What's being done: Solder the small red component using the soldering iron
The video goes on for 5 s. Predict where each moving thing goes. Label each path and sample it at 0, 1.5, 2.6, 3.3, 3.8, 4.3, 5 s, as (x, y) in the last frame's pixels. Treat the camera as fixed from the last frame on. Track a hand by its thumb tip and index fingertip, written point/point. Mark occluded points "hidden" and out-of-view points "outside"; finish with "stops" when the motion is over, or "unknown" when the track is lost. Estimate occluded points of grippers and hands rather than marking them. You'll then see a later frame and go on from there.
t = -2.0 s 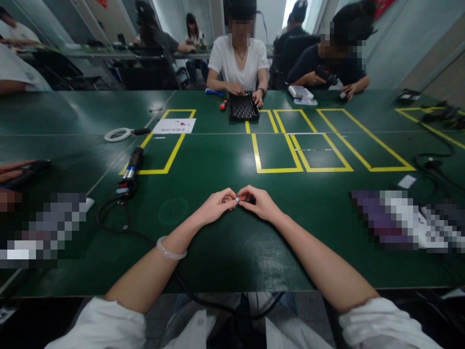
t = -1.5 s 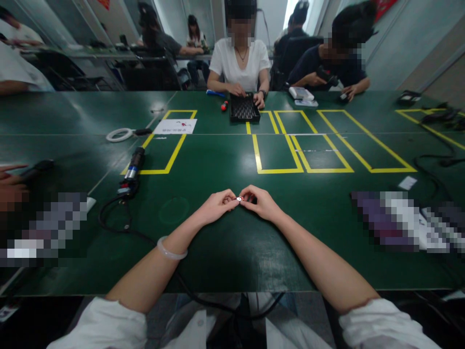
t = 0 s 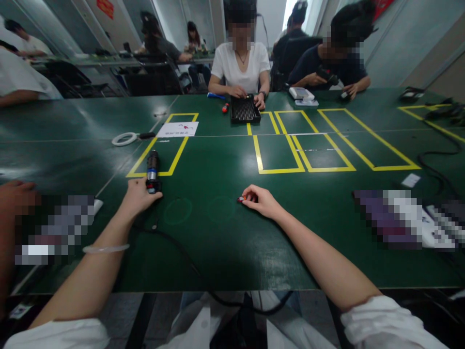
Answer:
black and blue corded soldering tool: (153, 174) (246, 178) (235, 175) (155, 171) (124, 179) stops
small red component: (240, 200) (244, 196) (248, 193) (247, 194) (247, 195) (247, 194) (241, 202)
left hand: (165, 194)/(157, 181) (245, 202)/(240, 180) (235, 194)/(229, 176) (160, 186)/(147, 177) (131, 194)/(116, 188) (124, 191)/(116, 194) (236, 201)/(236, 192)
right hand: (243, 202)/(244, 198) (248, 197)/(244, 197) (250, 194)/(246, 194) (250, 195)/(247, 195) (250, 195)/(246, 196) (250, 196)/(246, 196) (243, 205)/(238, 195)

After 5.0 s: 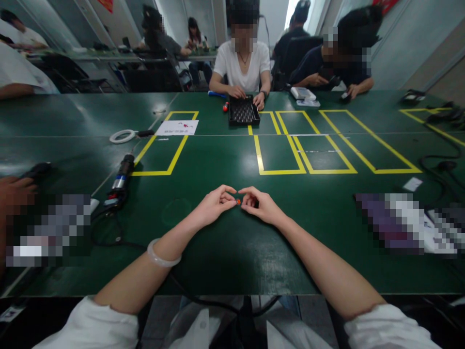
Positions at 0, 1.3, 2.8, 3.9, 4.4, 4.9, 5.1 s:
black and blue corded soldering tool: (121, 178) (121, 178) (121, 178) (121, 178) (122, 179) (133, 178) (168, 176)
left hand: (236, 203)/(236, 194) (239, 204)/(239, 200) (241, 205)/(241, 199) (233, 196)/(233, 187) (143, 191)/(119, 184) (152, 194)/(137, 189) (172, 194)/(161, 183)

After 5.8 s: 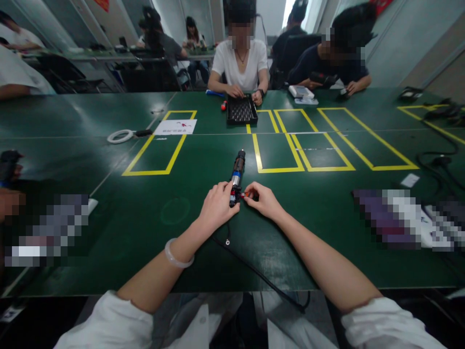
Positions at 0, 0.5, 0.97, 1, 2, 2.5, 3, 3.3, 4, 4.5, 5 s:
black and blue corded soldering tool: (237, 178) (237, 180) (238, 180) (238, 180) (173, 178) (141, 179) stops
left hand: (236, 203)/(234, 184) (237, 204)/(235, 184) (240, 203)/(236, 182) (240, 203)/(236, 182) (178, 195)/(167, 181) (146, 194)/(134, 184) (136, 190)/(131, 191) (171, 181)/(174, 177) (240, 195)/(244, 185) (240, 195)/(240, 198) (241, 199)/(241, 194)

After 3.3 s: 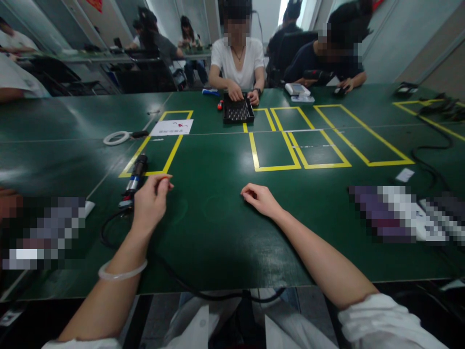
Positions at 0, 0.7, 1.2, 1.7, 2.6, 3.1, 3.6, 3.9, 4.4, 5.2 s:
black and blue corded soldering tool: (134, 180) (134, 180) (134, 180) (134, 180) (134, 180) (134, 180) (135, 182) (142, 180) (199, 174) (242, 177)
left hand: (167, 181)/(170, 177) (237, 194)/(241, 183) (237, 194)/(237, 196) (238, 197)/(237, 193) (236, 199)/(236, 195) (209, 192)/(203, 173) (150, 198)/(135, 193) (159, 197)/(146, 192) (206, 197)/(197, 179) (239, 202)/(239, 182)
right hand: (245, 195)/(242, 197) (237, 204)/(238, 198) (239, 200)/(239, 195) (239, 197)/(240, 193) (240, 199)/(239, 196) stops

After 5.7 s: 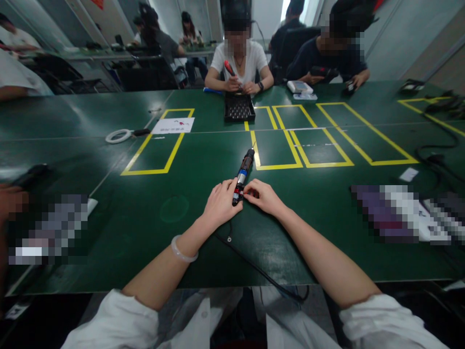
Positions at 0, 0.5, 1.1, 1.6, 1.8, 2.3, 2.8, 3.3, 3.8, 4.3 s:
black and blue corded soldering tool: (243, 175) (242, 175) (238, 174) (181, 168) (143, 172) (120, 177) stops
left hand: (240, 200)/(239, 180) (243, 199)/(238, 178) (238, 193)/(234, 175) (185, 183)/(175, 171) (148, 187)/(136, 180) (130, 190)/(114, 185) (120, 184)/(115, 182) (233, 193)/(236, 180) (232, 190)/(235, 196) (238, 201)/(236, 198)

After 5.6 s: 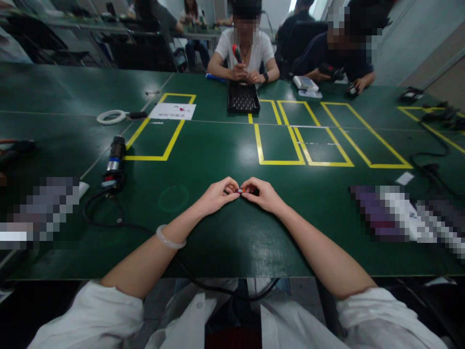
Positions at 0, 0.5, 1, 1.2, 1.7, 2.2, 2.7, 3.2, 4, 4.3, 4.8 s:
black and blue corded soldering tool: (114, 163) (114, 163) (120, 163) (138, 160) (226, 164) (240, 167) (240, 168) (240, 167) (204, 158) (142, 160) (113, 164)
left hand: (241, 196)/(239, 191) (158, 168)/(134, 156) (142, 177)/(121, 173) (158, 175)/(137, 169) (228, 187)/(223, 166) (239, 192)/(237, 171) (239, 192)/(237, 172) (242, 191)/(237, 171) (201, 178)/(195, 161) (146, 174)/(133, 165) (124, 178)/(104, 167)

